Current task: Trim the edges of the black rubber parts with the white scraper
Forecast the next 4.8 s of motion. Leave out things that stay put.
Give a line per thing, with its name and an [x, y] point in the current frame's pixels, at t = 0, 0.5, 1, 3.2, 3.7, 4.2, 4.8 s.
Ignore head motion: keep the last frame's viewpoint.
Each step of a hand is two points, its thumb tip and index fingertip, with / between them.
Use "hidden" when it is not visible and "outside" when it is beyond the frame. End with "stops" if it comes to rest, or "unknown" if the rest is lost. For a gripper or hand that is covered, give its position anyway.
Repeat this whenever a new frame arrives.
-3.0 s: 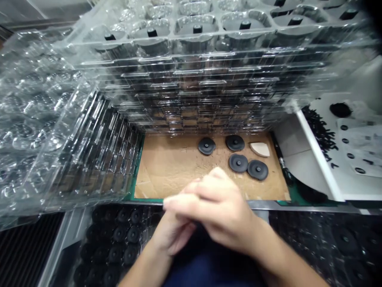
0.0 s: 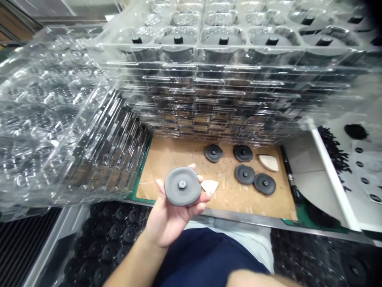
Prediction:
black rubber disc: [183, 186] [203, 208] [204, 230] hidden [34, 163] stops
black rubber disc: hidden hidden hidden hidden [297, 208] [220, 204] [204, 196]
left hand: [161, 178]/[188, 164] [206, 233]/[171, 174] [218, 273]/[198, 173] unknown

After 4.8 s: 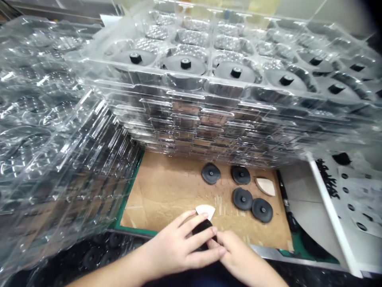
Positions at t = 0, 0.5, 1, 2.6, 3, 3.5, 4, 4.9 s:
black rubber disc: [203, 232] [180, 207] [194, 226] [205, 266] [189, 224] [194, 225] [201, 248] [206, 261]
white triangular scraper: [205, 211] [199, 214] [203, 252] [205, 219] [210, 219] [224, 216] [209, 282] outside
left hand: [198, 251]/[227, 255] [168, 211]/[179, 194] [203, 237]/[198, 204] outside/[210, 237] [179, 229]/[187, 200] [191, 239]/[191, 207] [212, 267]/[203, 219] [214, 283]/[200, 222]
right hand: [202, 239]/[199, 255] [202, 219]/[197, 211] [202, 244]/[186, 237] [219, 235]/[198, 223] [214, 221]/[209, 211] [224, 221]/[220, 203] [206, 269]/[191, 266] outside/[223, 276]

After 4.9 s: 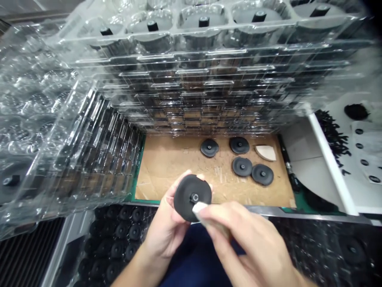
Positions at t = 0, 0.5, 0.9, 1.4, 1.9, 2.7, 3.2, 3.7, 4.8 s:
black rubber disc: [193, 199] [184, 181] [191, 183] [189, 181] [188, 178] [196, 198] [198, 208] [193, 202] [195, 223]
white triangular scraper: [204, 214] [218, 182] [206, 191] [223, 204] [214, 206] [218, 202] [185, 189] [217, 199] hidden
left hand: [198, 210]/[189, 173] [176, 184]/[178, 166] [188, 188]/[184, 167] [190, 186]/[181, 162] [183, 183]/[182, 163] [197, 208]/[193, 176] [195, 203]/[204, 189] [186, 203]/[197, 181] [199, 214]/[211, 187]
right hand: [218, 214]/[204, 204] [218, 185]/[213, 180] [217, 193]/[207, 185] [219, 199]/[210, 196] [213, 202]/[207, 199] [217, 201]/[204, 198] [205, 192]/[186, 197] [217, 201]/[211, 190] [208, 206]/[182, 207]

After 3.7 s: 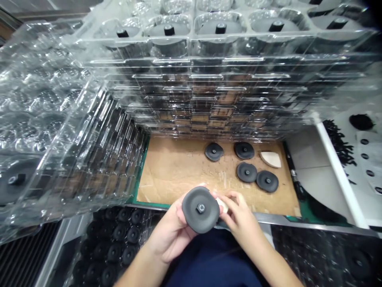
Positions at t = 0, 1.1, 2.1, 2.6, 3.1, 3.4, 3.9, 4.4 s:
black rubber disc: [201, 210] [204, 232] [198, 198] [211, 211] [210, 218] [201, 216] [208, 224] [207, 227]
white triangular scraper: [221, 206] hidden [202, 219] [225, 202] [202, 188] [207, 195] [217, 209] hidden
left hand: [194, 210]/[204, 187] [209, 223]/[219, 195] [200, 202]/[201, 180] [209, 220]/[212, 186] [211, 223]/[219, 196] [195, 219]/[208, 193] [206, 227]/[218, 198] [208, 223]/[218, 200]
right hand: [221, 208]/[214, 196] [221, 216]/[193, 216] [208, 220]/[192, 206] [235, 214]/[217, 200] [225, 199]/[203, 199] [217, 197]/[209, 198] [225, 206]/[200, 209] [220, 218]/[194, 218]

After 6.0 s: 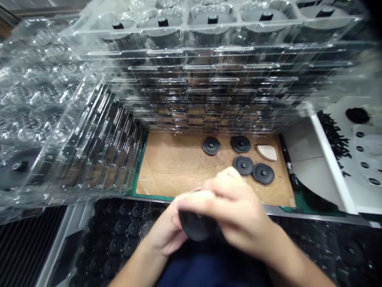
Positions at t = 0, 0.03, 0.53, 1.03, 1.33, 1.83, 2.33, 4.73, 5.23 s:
black rubber disc: [198, 213] [198, 213] [194, 209] [197, 221] [190, 215] [193, 219] [217, 238] hidden hidden
white triangular scraper: [190, 185] [189, 185] [228, 189] [216, 188] [211, 187] [202, 186] stops
right hand: [208, 197]/[187, 199] [212, 189]/[193, 188] [226, 191]/[217, 182] [208, 202]/[187, 206] [207, 185]/[199, 182] [219, 201]/[209, 198] [248, 236]/[242, 230] outside outside

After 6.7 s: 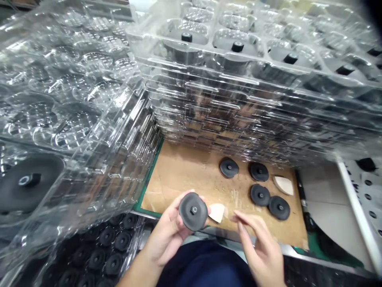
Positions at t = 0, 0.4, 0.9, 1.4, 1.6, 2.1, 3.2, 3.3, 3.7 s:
black rubber disc: [193, 211] [191, 207] [231, 253] [254, 272] [263, 265] [226, 228] [237, 242] [245, 244] [237, 233]
white triangular scraper: [217, 212] [209, 215] [233, 238] outside outside [256, 213] [282, 237] [302, 251] [248, 239]
left hand: [185, 220]/[192, 193] [183, 209]/[187, 191] [241, 256]/[232, 221] outside/[244, 226] outside/[248, 223] [228, 239]/[218, 203] [241, 253]/[229, 206] [249, 256]/[237, 212] [230, 241]/[227, 206]
right hand: [236, 224]/[231, 209] [213, 218]/[207, 213] [248, 272]/[229, 253] outside/[264, 283] outside/[279, 278] [253, 224]/[243, 212] [282, 239]/[272, 226] [290, 255]/[281, 238] [252, 235]/[240, 228]

